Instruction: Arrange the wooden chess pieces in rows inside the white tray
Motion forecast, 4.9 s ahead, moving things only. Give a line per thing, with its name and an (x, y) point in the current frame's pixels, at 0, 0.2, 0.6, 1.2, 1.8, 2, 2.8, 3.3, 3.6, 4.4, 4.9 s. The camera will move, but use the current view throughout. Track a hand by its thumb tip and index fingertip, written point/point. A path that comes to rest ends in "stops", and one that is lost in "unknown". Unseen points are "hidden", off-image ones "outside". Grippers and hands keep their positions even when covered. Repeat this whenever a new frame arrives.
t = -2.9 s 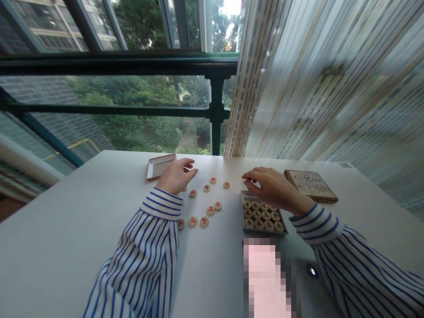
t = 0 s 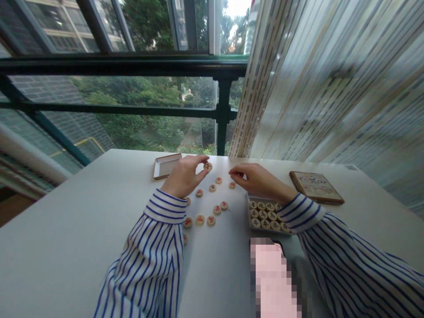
round wooden chess piece with black character: (208, 166) (217, 168) (235, 178) (254, 185) (259, 185) (258, 185) (263, 182) (264, 185) (263, 182) (261, 184) (259, 185)
left hand: (210, 168)/(210, 158) (218, 171)/(219, 162) (234, 181)/(236, 170) (251, 190)/(253, 178) (260, 190)/(259, 181) (260, 191)/(257, 184) (260, 181)/(257, 183) (260, 183)/(255, 179) (260, 181)/(256, 176) (259, 182)/(257, 180) (257, 184)/(255, 182)
right hand: (233, 176)/(230, 178) (240, 177)/(235, 178) (254, 185)/(248, 184) (260, 189)/(254, 189) (263, 187)/(256, 186) (262, 187)/(256, 186) (262, 187)/(255, 184) (264, 185)/(260, 182) (265, 184)/(260, 180) (262, 187)/(256, 181) (260, 192)/(254, 182)

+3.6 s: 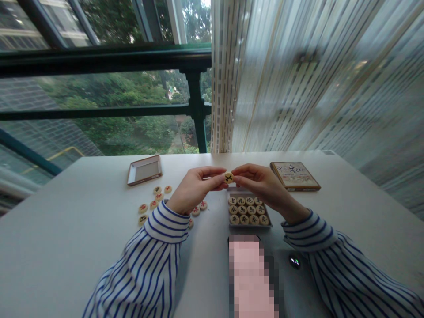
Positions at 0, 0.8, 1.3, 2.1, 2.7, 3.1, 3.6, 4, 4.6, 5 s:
round wooden chess piece with black character: (229, 178) (228, 180) (229, 181) (233, 187) (233, 193) stops
left hand: (229, 177)/(228, 172) (229, 178)/(230, 176) (229, 180)/(229, 178) (224, 189)/(225, 183) (226, 194)/(228, 188) (226, 196)/(229, 189) stops
right hand: (234, 179)/(232, 176) (233, 182)/(228, 177) (233, 188)/(227, 178) (235, 189)/(232, 186) (235, 194)/(237, 191) (234, 193)/(237, 192) (234, 194)/(235, 193) (235, 194)/(236, 194) stops

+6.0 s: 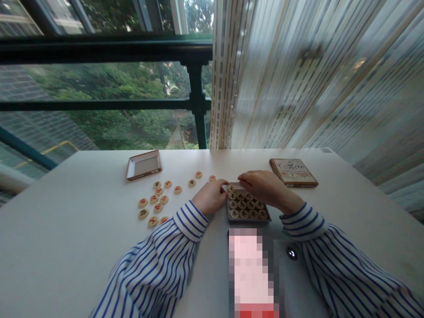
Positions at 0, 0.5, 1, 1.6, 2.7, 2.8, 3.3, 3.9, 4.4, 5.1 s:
left hand: (227, 193)/(231, 185) (225, 195)/(227, 190) (221, 204)/(225, 196) (222, 204)/(225, 196) (222, 205)/(225, 196) (222, 204)/(225, 196) (223, 203)/(224, 201) (197, 191)/(198, 187) (191, 184)/(191, 176) (193, 184)/(194, 176)
right hand: (241, 181)/(240, 181) (246, 192)/(242, 191) (238, 198)/(237, 198) (236, 199)/(233, 198) (236, 197)/(234, 197) (237, 195)/(236, 195) (240, 188)/(237, 187) (227, 185)/(224, 185) (208, 180)/(206, 181) (205, 181)/(203, 181)

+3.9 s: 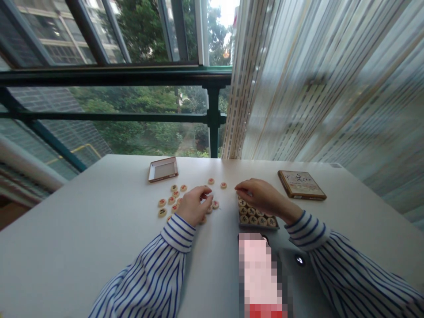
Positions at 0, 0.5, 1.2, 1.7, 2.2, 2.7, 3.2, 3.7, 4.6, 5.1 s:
round wooden chess piece with black character: (205, 188) (205, 188) (204, 188) (208, 189) (225, 192) (236, 191) (244, 184) (248, 187) stops
left hand: (211, 196)/(212, 192) (205, 190)/(204, 182) (206, 189)/(206, 183) (211, 190)/(211, 181) (227, 197)/(228, 185) (240, 196)/(240, 183) (247, 188)/(245, 176) (251, 191)/(251, 180) (249, 186)/(246, 182) (252, 186)/(248, 184)
right hand: (238, 192)/(235, 192) (220, 187)/(218, 188) (217, 188)/(215, 187) (222, 184)/(218, 182) (237, 184)/(233, 183) (255, 184)/(250, 182) (255, 187)/(251, 186) (252, 187)/(250, 186) stops

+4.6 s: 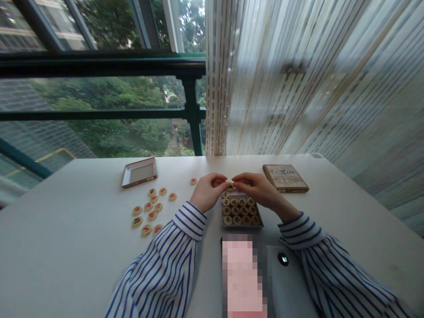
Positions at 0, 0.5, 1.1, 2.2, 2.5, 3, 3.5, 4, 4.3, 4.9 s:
left hand: (231, 184)/(228, 180) (233, 184)/(230, 181) (233, 183)/(231, 183) (233, 181)/(232, 182) (233, 182)/(231, 182) (229, 180)/(230, 181) (231, 180)/(230, 181) (229, 181)/(229, 181) (224, 181)/(223, 180) (223, 188)/(221, 184)
right hand: (233, 184)/(231, 182) (233, 184)/(230, 183) (233, 186)/(228, 185) (236, 183)/(231, 182) (235, 183)/(231, 182) (233, 187)/(228, 181) (232, 189)/(228, 181) (233, 190)/(229, 182) (235, 190)/(231, 182) (235, 194)/(233, 189)

